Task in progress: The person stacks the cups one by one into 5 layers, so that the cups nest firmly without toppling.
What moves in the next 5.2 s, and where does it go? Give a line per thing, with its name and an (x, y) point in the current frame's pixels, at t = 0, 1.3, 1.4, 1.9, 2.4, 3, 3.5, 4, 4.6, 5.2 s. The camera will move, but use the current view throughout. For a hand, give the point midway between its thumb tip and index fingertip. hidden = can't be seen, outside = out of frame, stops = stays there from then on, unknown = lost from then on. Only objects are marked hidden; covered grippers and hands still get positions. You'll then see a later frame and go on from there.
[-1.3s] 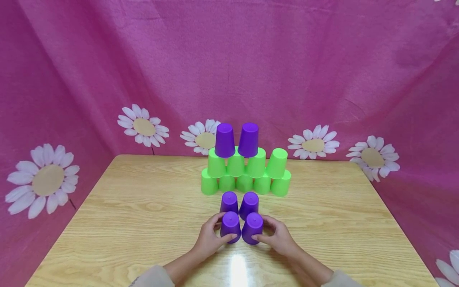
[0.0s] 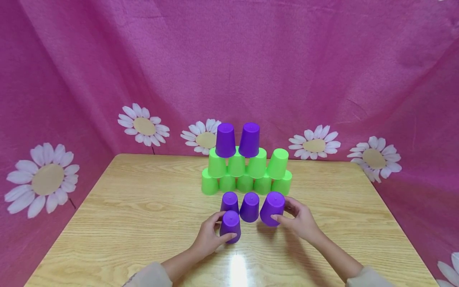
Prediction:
purple plastic cup: (273, 209) (277, 179) (277, 178) (277, 167) (274, 158) (276, 150) (275, 144) stops
purple plastic cup: (230, 227) (230, 222) (229, 220) (229, 214) (227, 204) (222, 188) (221, 183) (222, 182) (220, 172) (217, 164)
left hand: (236, 220) (235, 215) (235, 214) (234, 208) (232, 198) (225, 183) (225, 179) (226, 178) (224, 169) (221, 160)
right hand: (276, 205) (280, 178) (280, 176) (281, 166) (276, 157) (278, 147) (277, 142) (277, 140) (281, 140) (286, 159)

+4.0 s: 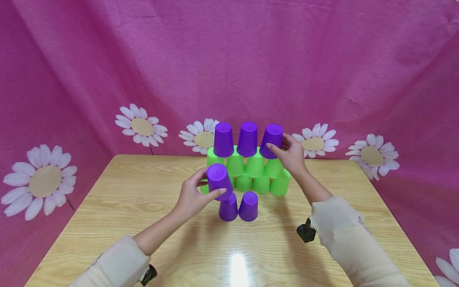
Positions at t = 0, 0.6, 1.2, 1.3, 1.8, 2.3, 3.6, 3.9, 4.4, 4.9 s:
purple plastic cup: (219, 182) (218, 172) (215, 164) (214, 161) (215, 150) (218, 140) (228, 114) (234, 113) stops
left hand: (224, 177) (222, 169) (218, 159) (218, 157) (219, 145) (222, 137) (232, 111) (237, 110) stops
right hand: (275, 139) (279, 139) (284, 158) (283, 162) (272, 183) (259, 197) (253, 202) (251, 201) (251, 203) (250, 205)

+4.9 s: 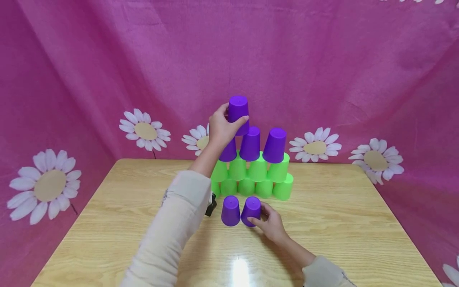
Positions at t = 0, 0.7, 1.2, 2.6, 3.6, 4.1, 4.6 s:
purple plastic cup: (251, 211) (251, 212) (257, 207) (272, 169) (283, 130) (281, 116) (275, 114)
left hand: (241, 111) (241, 113) (232, 115) (215, 151) (229, 188) (234, 200) (233, 202)
right hand: (253, 208) (254, 207) (259, 201) (275, 167) (284, 131) (282, 117) (276, 113)

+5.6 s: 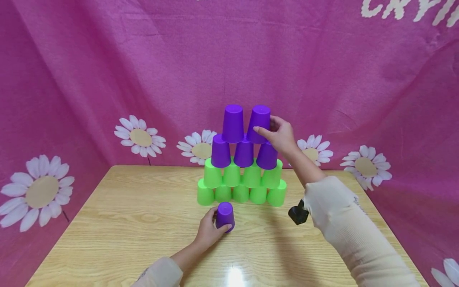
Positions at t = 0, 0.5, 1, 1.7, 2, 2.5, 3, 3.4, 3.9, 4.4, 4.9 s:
purple plastic cup: (225, 217) (224, 217) (223, 204) (226, 185) (227, 180) (225, 166) (223, 147) (222, 132) (225, 120) (230, 99) (241, 93)
left hand: (229, 213) (229, 212) (227, 200) (230, 182) (231, 177) (229, 164) (227, 147) (227, 133) (230, 123) (233, 103) (244, 95)

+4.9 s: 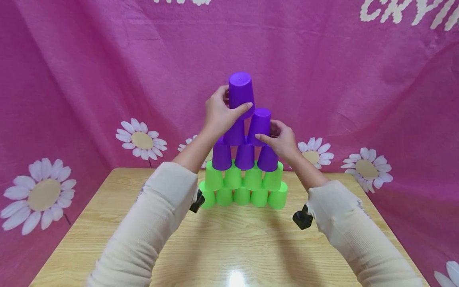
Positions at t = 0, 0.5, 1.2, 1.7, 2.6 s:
left hand: (244, 98) (249, 95) (249, 97) (249, 96) (220, 99)
right hand: (263, 129) (263, 129) (263, 130) (263, 131) (275, 130)

